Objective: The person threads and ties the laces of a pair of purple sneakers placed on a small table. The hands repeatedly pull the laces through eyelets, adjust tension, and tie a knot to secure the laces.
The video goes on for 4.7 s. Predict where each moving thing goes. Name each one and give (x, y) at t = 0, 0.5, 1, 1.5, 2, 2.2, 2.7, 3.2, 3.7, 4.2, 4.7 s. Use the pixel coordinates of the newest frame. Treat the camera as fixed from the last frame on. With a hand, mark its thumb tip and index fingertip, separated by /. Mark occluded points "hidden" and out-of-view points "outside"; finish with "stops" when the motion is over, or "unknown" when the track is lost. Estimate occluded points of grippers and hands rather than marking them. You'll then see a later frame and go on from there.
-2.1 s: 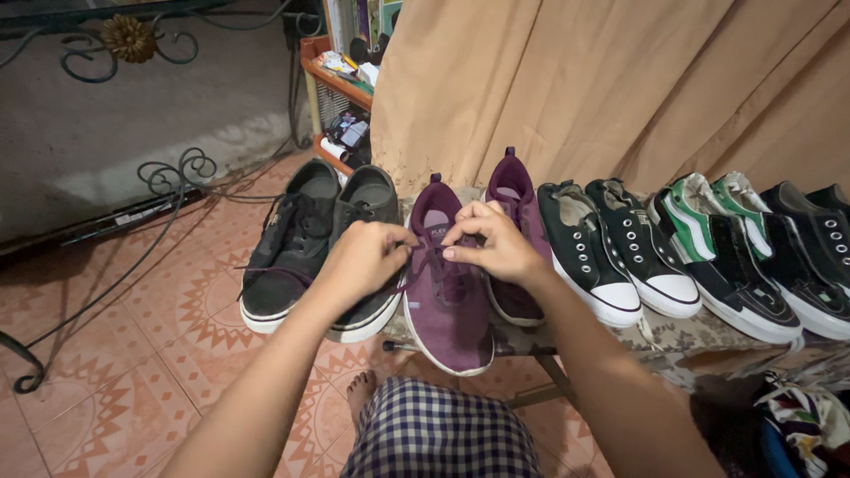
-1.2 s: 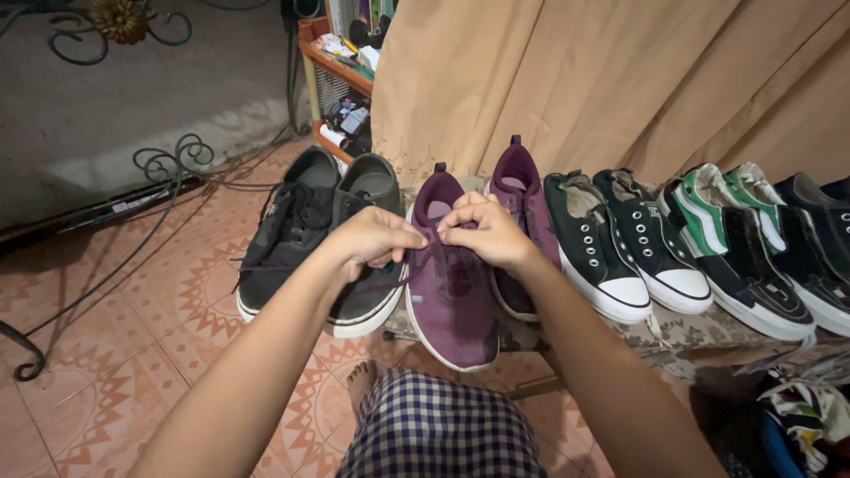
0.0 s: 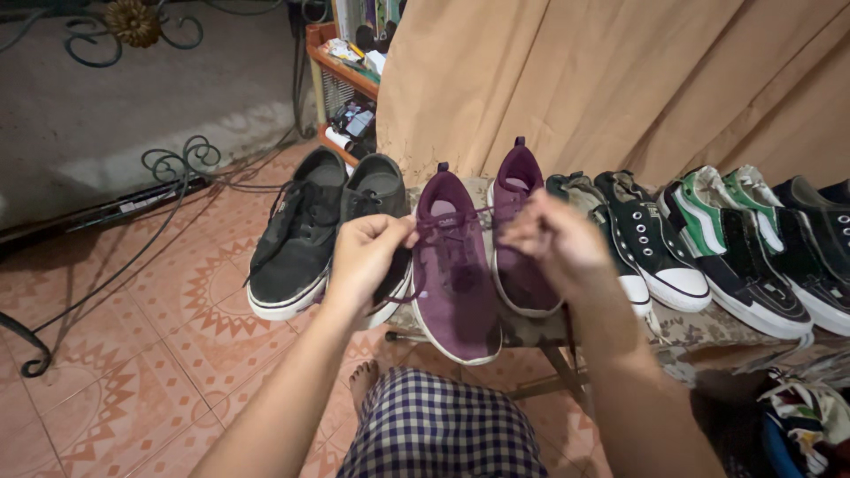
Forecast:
left hand: (410, 218)/(415, 241) (465, 213)/(465, 211) (453, 209)/(450, 203) (464, 227)/(455, 222) (466, 228)/(452, 232) (464, 228)/(456, 228) (441, 203)/(443, 217) (434, 235)/(419, 219) (420, 231)/(414, 228) (422, 210)/(431, 211) (443, 265)/(439, 251)
right hand: (545, 194)/(533, 213) (473, 219)/(464, 212) (472, 186)/(480, 200) (476, 217)/(474, 229) (476, 219)/(471, 230) (479, 224)/(472, 232) (541, 204)/(538, 207) (486, 230)/(492, 221) (530, 236)/(527, 229) (519, 200)/(497, 205) (467, 259)/(468, 246)

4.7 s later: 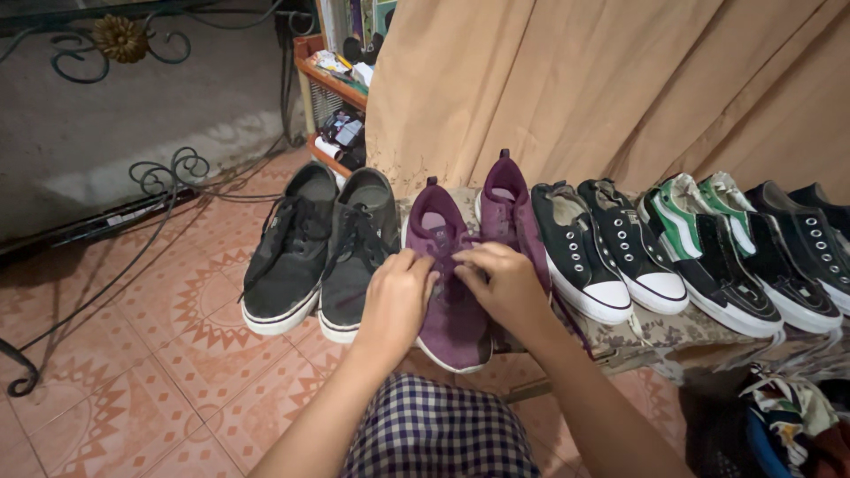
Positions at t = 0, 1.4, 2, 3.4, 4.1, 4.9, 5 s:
left hand: (436, 274)/(431, 260) (437, 277)/(438, 267) (427, 260)/(427, 258) (418, 254)/(421, 250) (426, 250)/(422, 248) (419, 251)/(418, 246) (411, 253)/(414, 246)
right hand: (460, 268)/(460, 254) (469, 274)/(458, 266) (460, 282)/(462, 265) (475, 246)/(467, 246) (469, 248)/(468, 250) (476, 240)/(468, 228) (493, 239)/(471, 228)

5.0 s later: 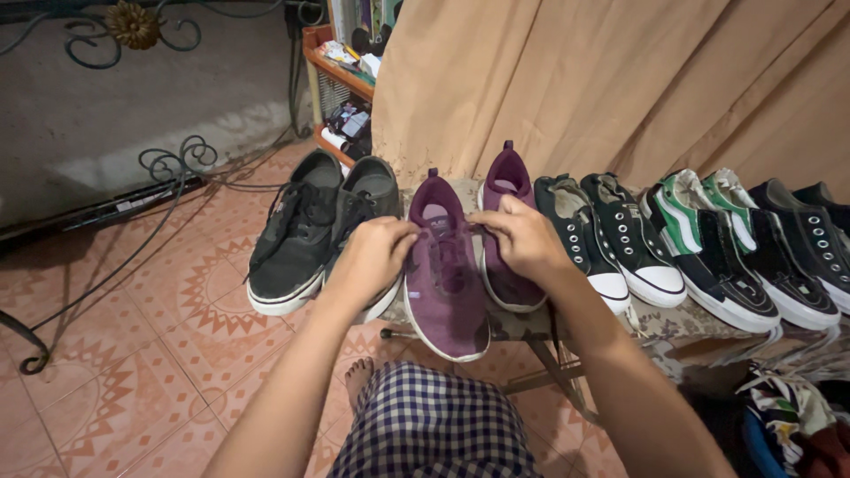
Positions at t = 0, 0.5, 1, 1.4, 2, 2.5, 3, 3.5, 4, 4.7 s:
purple sneaker: (444, 272) (444, 272) (444, 272) (444, 272) (444, 272) (444, 272) (444, 272) (446, 248) (467, 248) (456, 243)
purple shoelace: (445, 242) (448, 239) (449, 236) (447, 232) (448, 231) (448, 234) (449, 244) (448, 221) (469, 229) (450, 219)
left hand: (411, 239)/(415, 232) (408, 250)/(402, 246) (464, 212)/(463, 207) (442, 209)/(442, 203) (443, 226)/(443, 225) (436, 212)/(433, 208) (414, 234)/(404, 203) (442, 226)/(443, 195) (467, 268)/(453, 192) (516, 337)/(523, 293)
right hand: (492, 228)/(471, 216) (501, 231)/(497, 244) (455, 228)/(448, 228) (463, 204)/(455, 225) (458, 225)/(458, 216) (457, 230)/(463, 220) (468, 274)/(480, 230) (458, 240)/(463, 204) (495, 236)/(501, 213) (552, 334)/(564, 315)

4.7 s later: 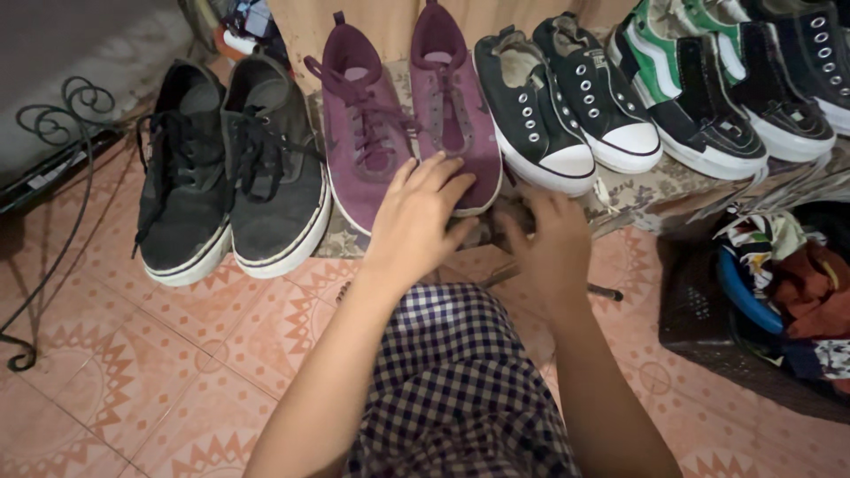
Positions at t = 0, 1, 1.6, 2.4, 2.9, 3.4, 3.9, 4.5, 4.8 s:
purple shoelace: (511, 219) (555, 168) (522, 189) (520, 198) (519, 197) (515, 192) (497, 187) (493, 196) (493, 194)
left hand: (470, 227)/(469, 176) (481, 253)/(501, 256) (450, 139)/(445, 129) (461, 139)/(463, 124) (451, 137)/(447, 128) (443, 133)/(441, 122) (381, 112)/(381, 92) (448, 126)/(424, 106) (422, 123)/(414, 129)
right hand: (512, 214)/(522, 191) (696, 107)/(683, 89) (484, 129)/(489, 121) (484, 137)/(487, 132) (466, 133)/(453, 106) (454, 120)/(448, 92) (474, 121)/(466, 110) (462, 110)/(451, 112) (456, 128)/(455, 121)

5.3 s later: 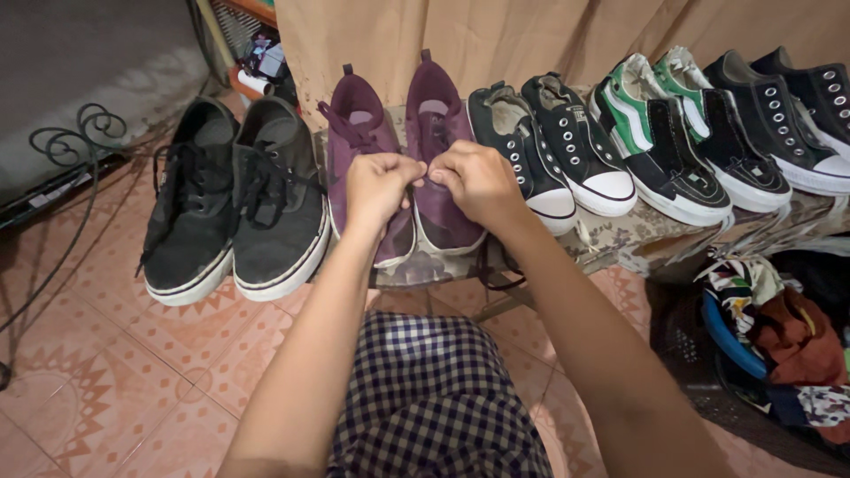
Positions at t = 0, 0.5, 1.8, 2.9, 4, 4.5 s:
purple shoelace: (428, 178) (427, 178) (414, 180) (445, 189) (457, 194) (454, 183)
left hand: (420, 165)/(424, 172) (422, 170)/(423, 176) (354, 157)/(361, 163) (425, 180)/(418, 180) (442, 180)/(431, 165) (419, 183)/(407, 184)
right hand: (435, 175)/(436, 169) (434, 184)/(436, 172) (445, 160)/(435, 161) (477, 168)/(465, 162) (484, 195)/(494, 191) (679, 120)/(630, 112)

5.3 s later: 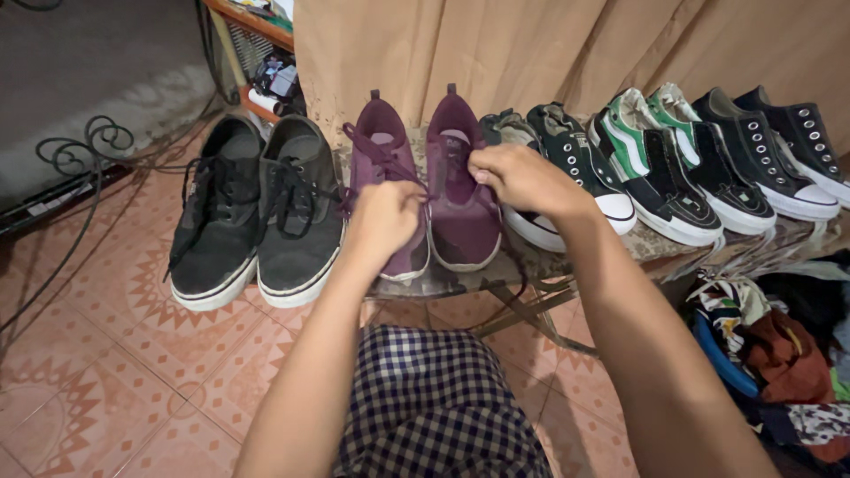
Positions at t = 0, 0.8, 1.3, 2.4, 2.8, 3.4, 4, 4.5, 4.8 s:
purple shoelace: (458, 202) (495, 193) (463, 181) (432, 201) (433, 197) (410, 199) (443, 206) (454, 205) (451, 204)
left hand: (412, 198)/(424, 189) (491, 196)/(492, 174) (401, 182)/(401, 198) (422, 181)/(434, 169) (417, 187)/(434, 180) (370, 173)/(382, 174) (406, 166)/(390, 173) (436, 196)/(421, 199) (410, 198)/(400, 204)
right hand: (479, 179)/(484, 176) (507, 190)/(506, 171) (638, 160)/(642, 141) (437, 222)/(442, 206) (434, 200)/(435, 197) (422, 217)/(413, 218) (496, 234)/(484, 245) (474, 183)/(487, 185) (478, 183)/(490, 186)

